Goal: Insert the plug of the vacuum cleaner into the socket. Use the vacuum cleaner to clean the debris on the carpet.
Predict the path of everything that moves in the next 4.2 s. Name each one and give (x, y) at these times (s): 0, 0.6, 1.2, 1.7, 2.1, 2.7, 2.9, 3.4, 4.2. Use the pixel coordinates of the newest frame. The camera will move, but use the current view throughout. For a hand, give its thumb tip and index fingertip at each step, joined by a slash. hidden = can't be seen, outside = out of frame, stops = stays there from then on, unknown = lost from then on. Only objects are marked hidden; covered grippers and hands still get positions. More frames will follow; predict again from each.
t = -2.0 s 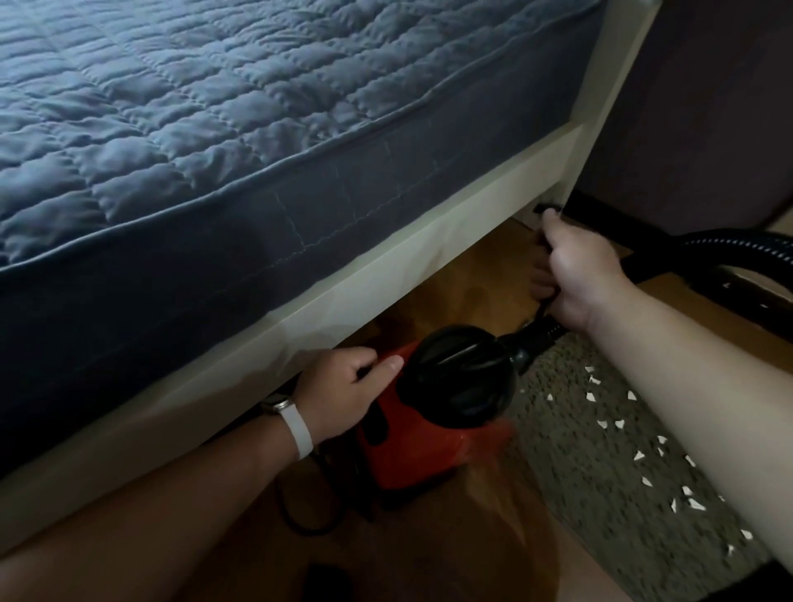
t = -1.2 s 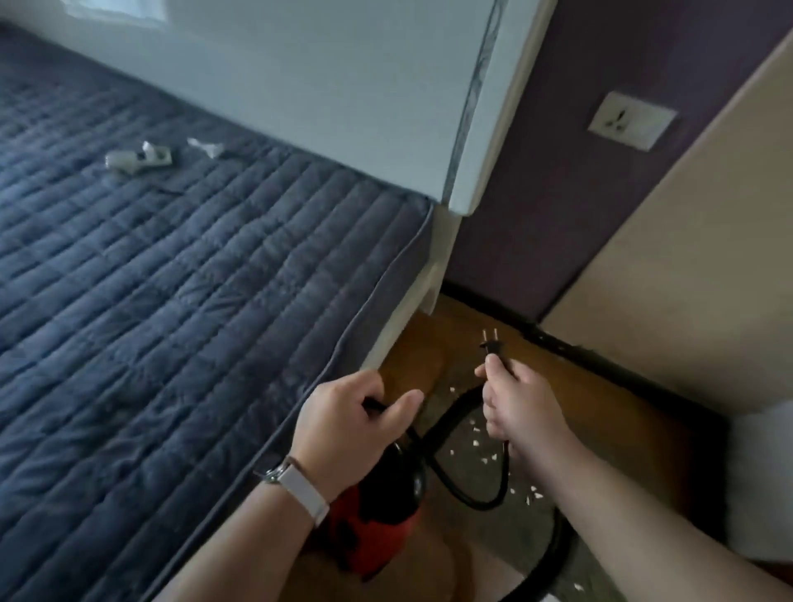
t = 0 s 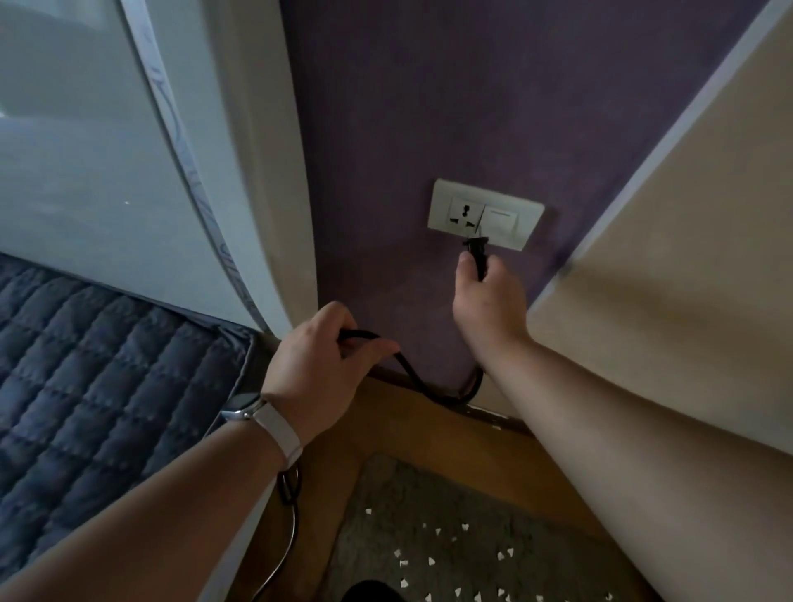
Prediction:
black power plug with cord: (477, 248) (456, 243) (454, 236) (459, 224) (454, 234) (449, 271) hidden hidden hidden
left hand: (393, 338)/(355, 346) (390, 346)/(358, 354) (375, 355)/(345, 360) (379, 365)/(370, 370) (355, 409)/(353, 410) outside/(294, 564) outside outside outside
right hand: (469, 248)/(466, 278) (454, 241)/(450, 261) (449, 232)/(447, 260) (458, 221)/(460, 239) (433, 268)/(451, 271) outside/(400, 524) outside outside outside

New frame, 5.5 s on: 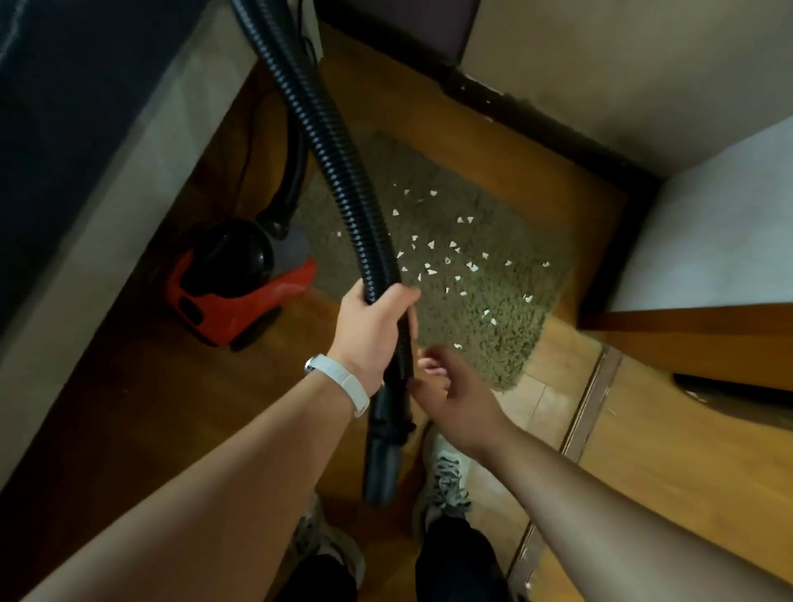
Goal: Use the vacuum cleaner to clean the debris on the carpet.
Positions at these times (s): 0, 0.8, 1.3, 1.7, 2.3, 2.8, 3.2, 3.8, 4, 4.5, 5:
black vacuum hose with floor nozzle: (382, 273) (430, 314) (454, 344) (426, 383) (411, 386) (430, 334) (405, 322) (399, 347) (403, 352) (396, 351) (394, 335)
left hand: (414, 294)/(401, 300) (415, 332)/(390, 285) (454, 369)/(424, 358) (432, 400)/(411, 375) (370, 400)/(347, 378) (393, 340)/(392, 326) (355, 315)/(342, 303) (376, 253)/(354, 200) (368, 252)/(372, 231) (370, 247)/(375, 238) (309, 244)/(309, 222)
right hand: (404, 379)/(412, 362) (468, 334)/(489, 334) (500, 320)/(507, 291) (437, 322)/(455, 316) (425, 293)/(436, 279) (399, 251)/(408, 251) (424, 268)/(432, 261) (424, 272)/(431, 267) (426, 285)/(431, 279) (426, 283)/(430, 276) (425, 268)/(431, 253)

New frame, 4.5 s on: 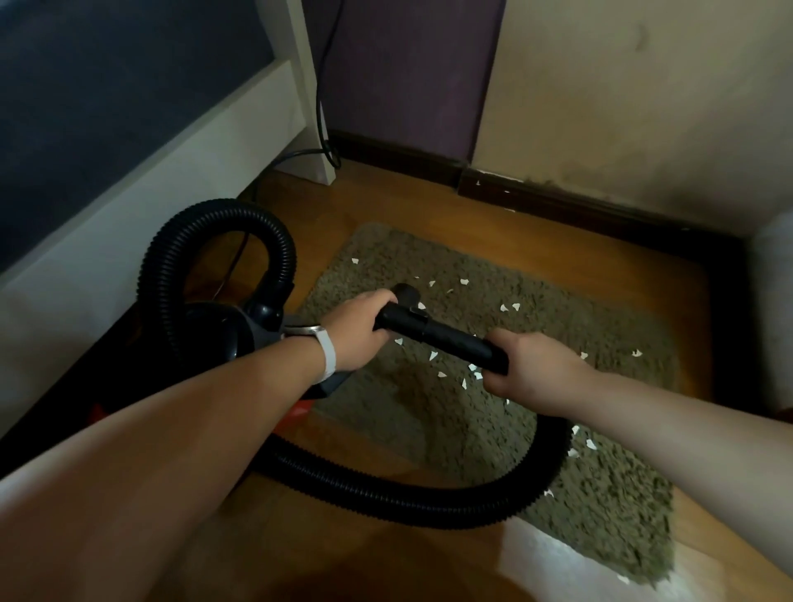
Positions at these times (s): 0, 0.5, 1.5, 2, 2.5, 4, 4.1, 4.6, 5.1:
black vacuum hose with floor nozzle: (446, 508) (432, 482) (379, 485) (380, 483) (393, 493) (486, 398) (485, 395) (452, 407) (414, 406)
left hand: (393, 326)/(399, 313) (298, 301)/(301, 272) (136, 467)/(144, 348) (130, 456)/(137, 351) (119, 440)/(108, 338) (392, 334)/(395, 310) (401, 329)/(403, 308) (377, 363)/(386, 343) (333, 380)/(342, 358)
right hand: (484, 373)/(489, 359) (478, 351)/(482, 331) (420, 356)/(427, 342) (422, 355)/(430, 342) (428, 361)/(436, 349) (521, 329)/(525, 315) (530, 325)/(536, 312) (496, 319)/(504, 309) (448, 317)/(455, 308)

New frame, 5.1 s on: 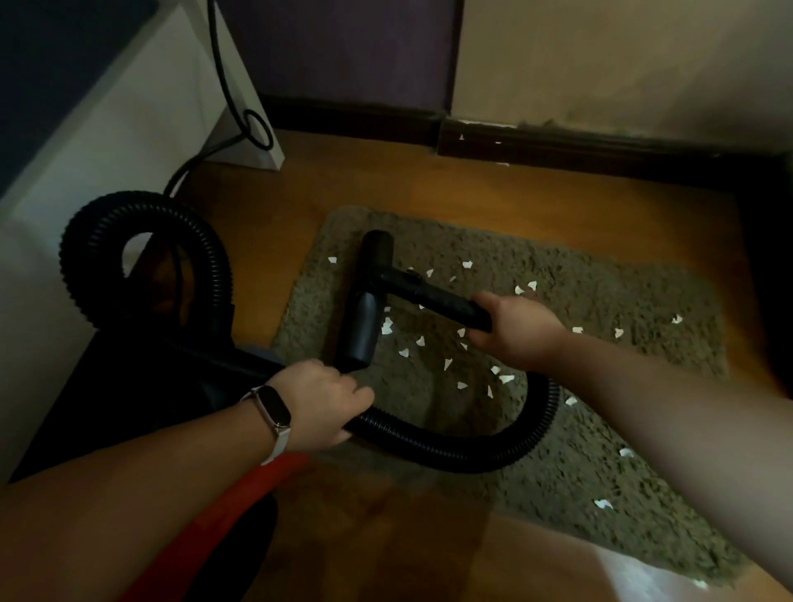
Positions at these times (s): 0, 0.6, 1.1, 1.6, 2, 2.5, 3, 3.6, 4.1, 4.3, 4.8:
black vacuum hose with floor nozzle: (452, 453) (441, 475) (463, 502) (468, 497) (461, 474) (464, 476) (470, 468) (457, 455) (485, 480) (488, 489) (486, 469)
left hand: (345, 439)/(350, 409) (357, 449)/(363, 418) (347, 457)/(357, 423) (352, 457)/(358, 423) (382, 454)/(346, 410) (403, 473)/(369, 427) (408, 475)/(373, 430) (398, 442)/(361, 396) (424, 475)/(387, 427) (419, 475)/(387, 425) (415, 462)/(385, 415)
right hand: (470, 329)/(474, 314) (449, 355)/(452, 335) (491, 378)/(494, 371) (481, 361)/(488, 351) (455, 351)/(458, 338) (450, 341)/(453, 319) (461, 342)/(457, 315) (444, 337)/(439, 310) (498, 348)/(496, 314) (504, 354)/(504, 321) (513, 342)/(515, 321)

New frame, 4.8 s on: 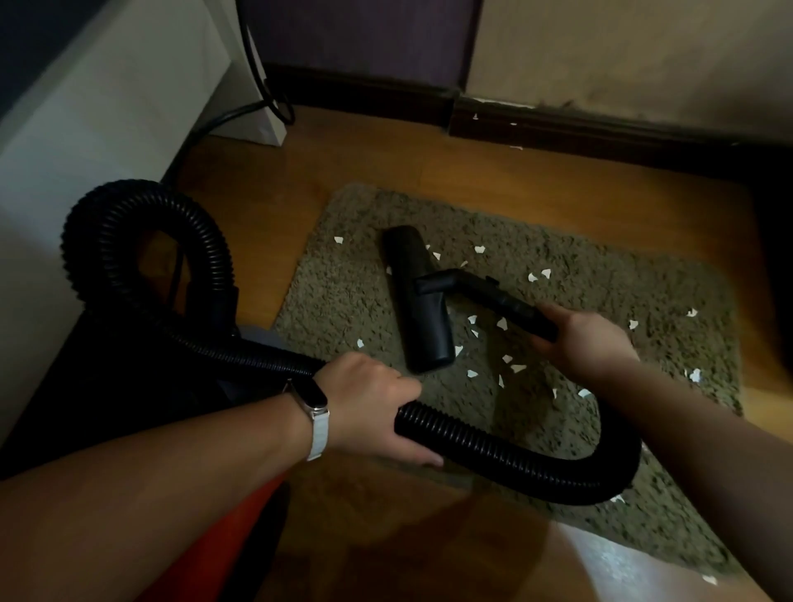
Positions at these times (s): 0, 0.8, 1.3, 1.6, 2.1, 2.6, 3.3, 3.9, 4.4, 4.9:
black vacuum hose with floor nozzle: (508, 462) (500, 463) (494, 463) (495, 427) (486, 422) (500, 428) (507, 449) (533, 427) (520, 422) (533, 415)
left hand: (438, 455)/(402, 405) (444, 459)/(399, 411) (445, 458)/(403, 408) (452, 438)/(408, 396) (454, 430)/(409, 394) (455, 439)/(409, 396) (447, 448)/(404, 400) (472, 420)/(430, 382) (472, 424)/(431, 385) (482, 425)/(434, 385)
right hand: (532, 330)/(534, 308) (499, 330)/(494, 299) (491, 309)/(491, 283) (473, 261)/(469, 249) (434, 267)/(433, 249) (510, 280)/(511, 267) (516, 307)/(516, 289) (600, 315)/(599, 299) (547, 291)/(543, 272) (562, 282)/(553, 269)

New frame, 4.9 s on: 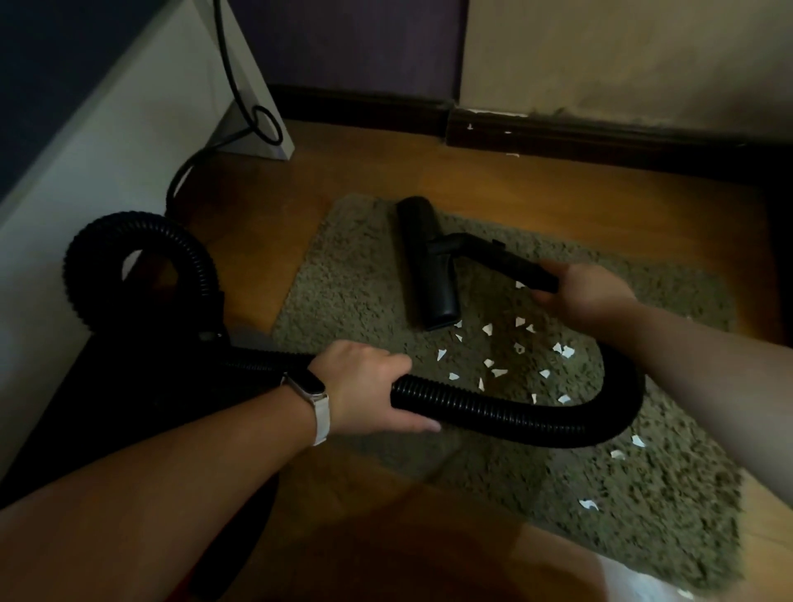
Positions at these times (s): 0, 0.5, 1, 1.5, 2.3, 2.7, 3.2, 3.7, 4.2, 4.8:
black vacuum hose with floor nozzle: (496, 417) (580, 407) (566, 431) (536, 461) (538, 477) (532, 475) (571, 455) (567, 474) (576, 464) (629, 467)
left hand: (436, 423)/(398, 385) (514, 411)/(455, 378) (509, 427)/(459, 395) (477, 460)/(430, 426) (480, 478)/(435, 432) (472, 478)/(425, 437) (500, 456)/(452, 419) (497, 470)/(451, 427) (502, 462)/(454, 421) (558, 466)/(503, 422)
right hand: (537, 288)/(531, 276) (665, 311)/(662, 285) (625, 336)/(614, 306) (569, 352)/(553, 312) (581, 372)/(572, 346) (565, 370)/(563, 353) (644, 365)/(635, 344) (628, 382)/(615, 354) (653, 375)/(637, 344) (734, 390)/(734, 371)

